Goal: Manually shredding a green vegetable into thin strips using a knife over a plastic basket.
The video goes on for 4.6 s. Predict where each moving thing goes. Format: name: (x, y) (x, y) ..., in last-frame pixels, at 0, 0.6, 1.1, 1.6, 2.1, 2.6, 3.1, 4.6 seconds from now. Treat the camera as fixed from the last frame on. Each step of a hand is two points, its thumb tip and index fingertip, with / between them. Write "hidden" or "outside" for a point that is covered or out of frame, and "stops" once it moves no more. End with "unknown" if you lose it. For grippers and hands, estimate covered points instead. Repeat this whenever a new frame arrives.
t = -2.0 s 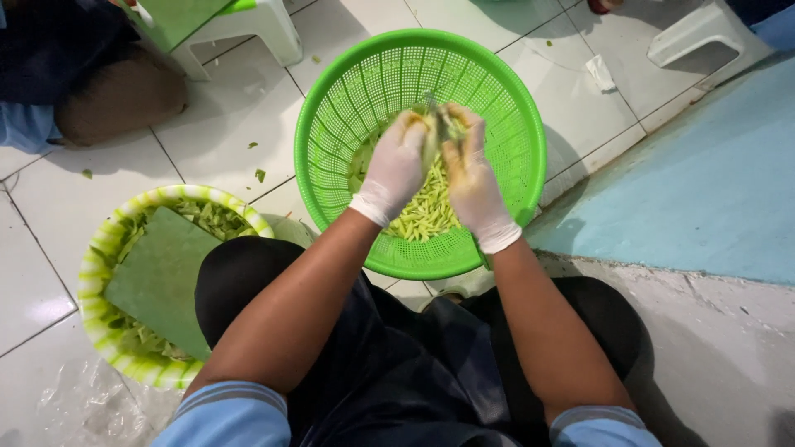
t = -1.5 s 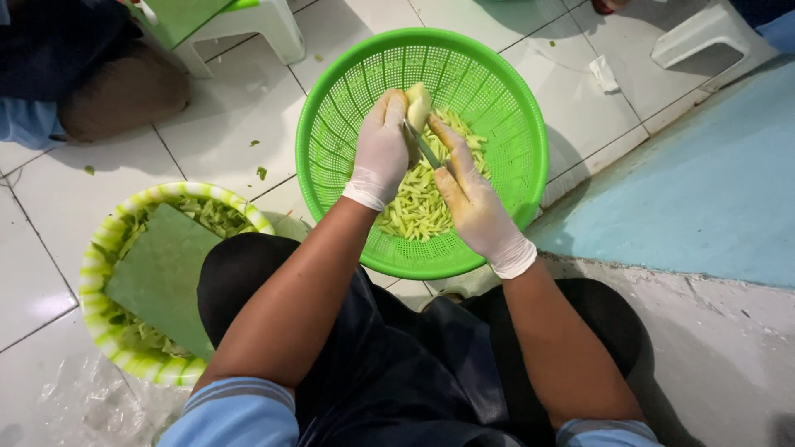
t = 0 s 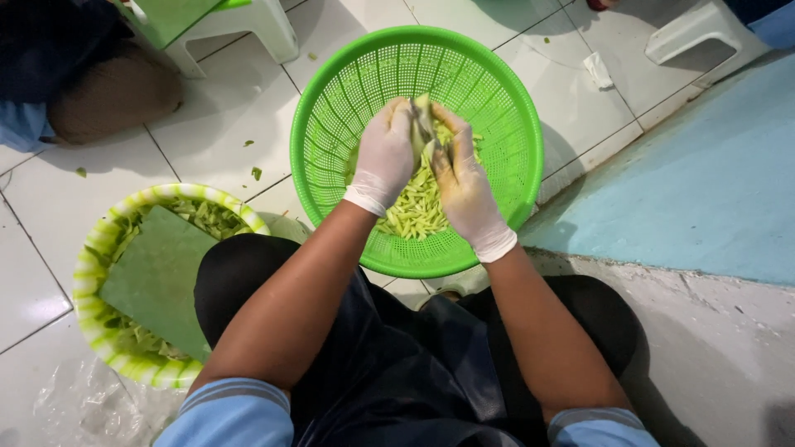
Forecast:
green-handled knife: (445, 168) (434, 182) (435, 169) (449, 185) (441, 165) (475, 174) (446, 178) (460, 181)
pale green peeled vegetable piece: (421, 122) (406, 111) (418, 122) (415, 120) (421, 120) (425, 122) (415, 99) (418, 113)
left hand: (413, 108)/(423, 110) (391, 90)/(409, 115) (401, 107)/(417, 118) (403, 100)/(415, 129) (404, 107)/(418, 132) (416, 105)/(441, 124) (407, 101)/(422, 96) (410, 103)/(418, 92)
right hand: (438, 144)/(428, 102) (429, 167)/(416, 124) (428, 149)/(421, 108) (440, 154)/(432, 109) (428, 152)/(428, 110) (471, 131)/(463, 101) (444, 152)/(437, 109) (457, 141)/(443, 118)

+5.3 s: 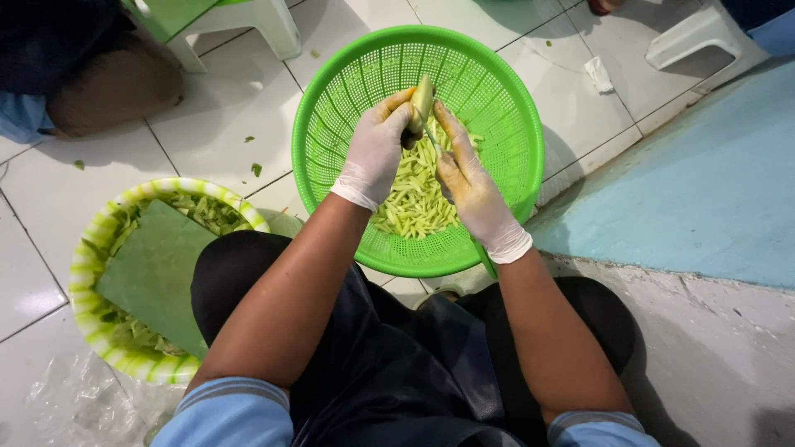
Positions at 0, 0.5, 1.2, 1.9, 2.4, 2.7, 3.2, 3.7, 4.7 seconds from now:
pale green peeled vegetable piece: (421, 103) (430, 116) (419, 106) (429, 125) (419, 110) (420, 109) (428, 123) (418, 116) (429, 121)
left hand: (414, 110)/(422, 86) (423, 118)/(434, 105) (412, 104)/(434, 89) (422, 120)/(434, 115) (413, 101)/(425, 91) (421, 109)/(426, 95) (423, 118)/(430, 105) (415, 108)/(421, 95) (429, 121)/(430, 106)

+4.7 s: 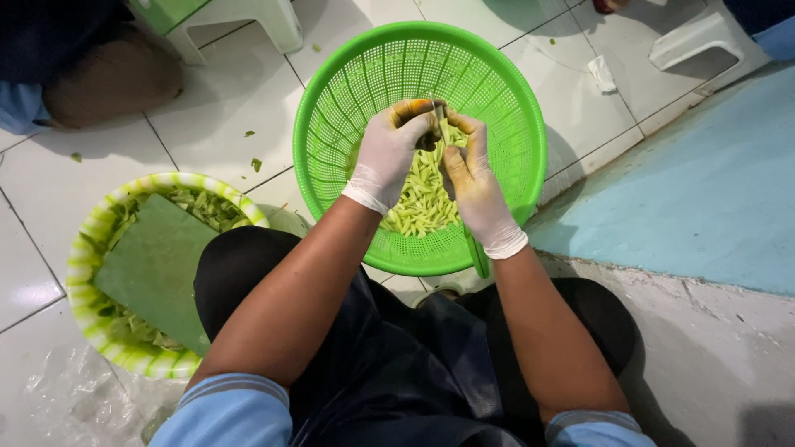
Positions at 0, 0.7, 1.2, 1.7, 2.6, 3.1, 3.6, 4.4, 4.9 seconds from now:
green-handled knife: (455, 176) (456, 180) (451, 182) (444, 175) (479, 167) (516, 147) (509, 142) (533, 130) (500, 156)
pale green peeled vegetable piece: (435, 120) (426, 109) (426, 105) (426, 111) hidden hidden hidden hidden hidden
left hand: (435, 121)/(436, 105) (424, 104)/(424, 90) (424, 106)/(425, 84) (419, 115)/(428, 95) (428, 113)/(440, 101) (386, 153)/(388, 141) (441, 176)/(418, 152) (381, 179)/(380, 172) (419, 109)/(418, 99)
right hand: (450, 141)/(446, 108) (454, 152)/(443, 114) (445, 152)/(438, 109) (433, 157)/(428, 116) (469, 133)/(456, 113) (511, 102)/(512, 73) (504, 123)/(500, 94) (534, 114)/(535, 86) (505, 125)/(484, 151)

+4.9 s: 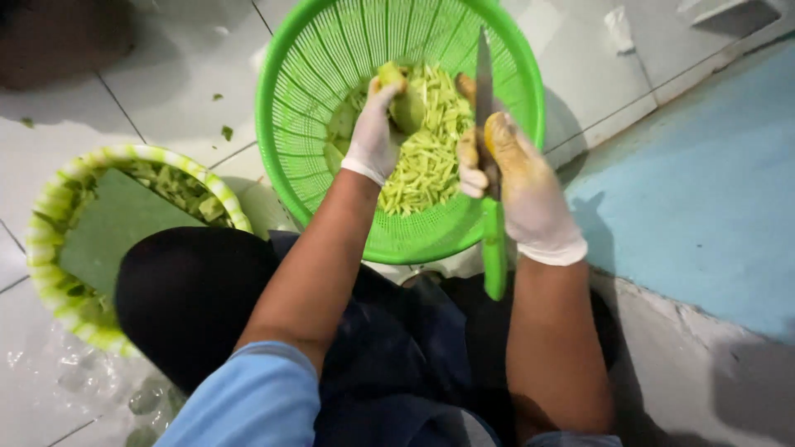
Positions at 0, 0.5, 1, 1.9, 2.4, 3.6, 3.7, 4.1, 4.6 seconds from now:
green-handled knife: (488, 161) (425, 234) (417, 243) (413, 239) (417, 231) (483, 214) (481, 208) (450, 230) (433, 221)
large green peeled vegetable piece: (400, 97) (373, 100) (378, 135) (380, 133) (378, 161) (434, 148) (425, 150) (403, 129) (402, 133)
left hand: (401, 85)/(401, 70) (318, 29)/(386, 89) (326, 61)/(390, 109) (350, 51)/(373, 76) (349, 79)/(373, 100) (440, 153)/(445, 97) (430, 130)/(439, 106) (382, 81)/(404, 99) (382, 87)/(399, 106)
right hand: (496, 123)/(469, 154) (412, 209)/(406, 134) (409, 223)/(403, 164) (398, 235)/(395, 156) (383, 222)/(389, 148) (500, 171)/(454, 139) (492, 175)/(459, 132) (447, 196)/(430, 142) (419, 207)/(418, 141)

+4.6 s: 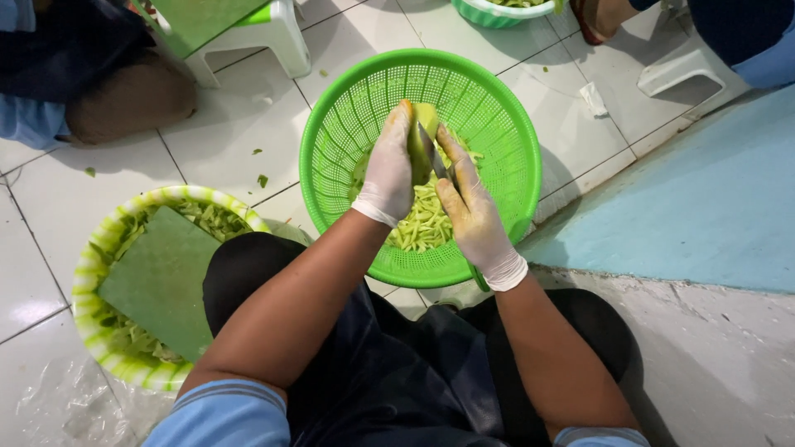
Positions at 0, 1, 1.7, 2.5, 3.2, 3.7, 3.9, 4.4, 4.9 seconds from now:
green-handled knife: (450, 192) (442, 193) (443, 194) (470, 200) (456, 189) (441, 194) (448, 181) (437, 196) (440, 183)
large green peeled vegetable piece: (422, 137) (417, 139) (415, 133) (421, 147) (430, 160) (418, 140) (425, 155) (411, 134) (418, 143)
left hand: (409, 100)/(420, 117) (403, 100)/(414, 118) (397, 105)/(417, 106) (415, 124)/(426, 124) (420, 130)/(427, 147) (399, 113)/(413, 120) (419, 129)/(429, 137) (393, 110)/(407, 113) (402, 114)/(416, 121)
right hand: (440, 179)/(438, 132) (435, 177)/(430, 132) (439, 186)/(428, 134) (461, 162)/(449, 132) (442, 167)/(443, 124) (443, 179)/(431, 128) (445, 163)/(436, 121) (438, 180)/(418, 133) (439, 174)/(426, 132)

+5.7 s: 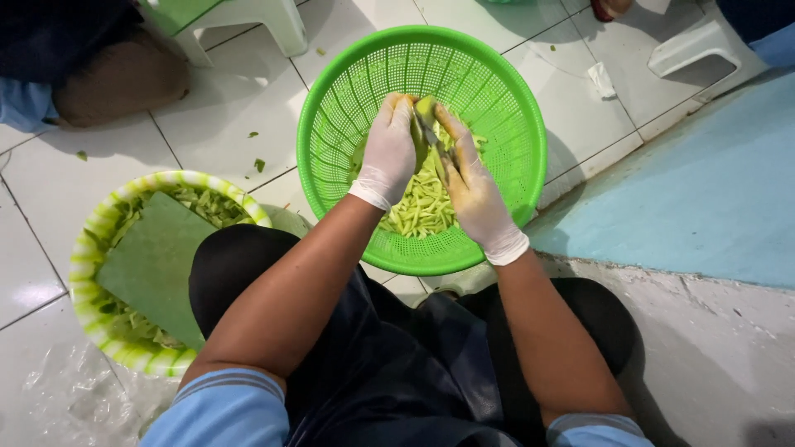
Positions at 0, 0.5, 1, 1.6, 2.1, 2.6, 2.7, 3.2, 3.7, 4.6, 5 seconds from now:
green-handled knife: (451, 171) (467, 184) (450, 178) (458, 171) (451, 191) (445, 176) (444, 175) (467, 163) (461, 180) (452, 166) (452, 165)
large green peeled vegetable piece: (422, 127) (423, 134) (420, 121) (432, 143) (412, 122) (421, 120) (420, 121) (416, 126) (414, 123) (431, 137) (430, 138)
left hand: (409, 100)/(424, 107) (413, 102)/(429, 108) (408, 93)/(432, 98) (423, 114)/(435, 123) (399, 85)/(413, 104) (406, 91)/(415, 103) (403, 92)/(415, 102) (407, 92)/(421, 98) (407, 87)/(422, 91) (423, 104)/(441, 103) (426, 109)/(440, 107)
right hand: (450, 157)/(435, 108) (464, 144)/(453, 111) (440, 164)/(436, 112) (459, 147)/(452, 114) (447, 161)/(429, 113) (445, 161)/(430, 114) (445, 159)/(432, 114) (457, 149)/(446, 107) (452, 161)/(450, 107) (445, 149)/(444, 110) (444, 150)/(446, 117)

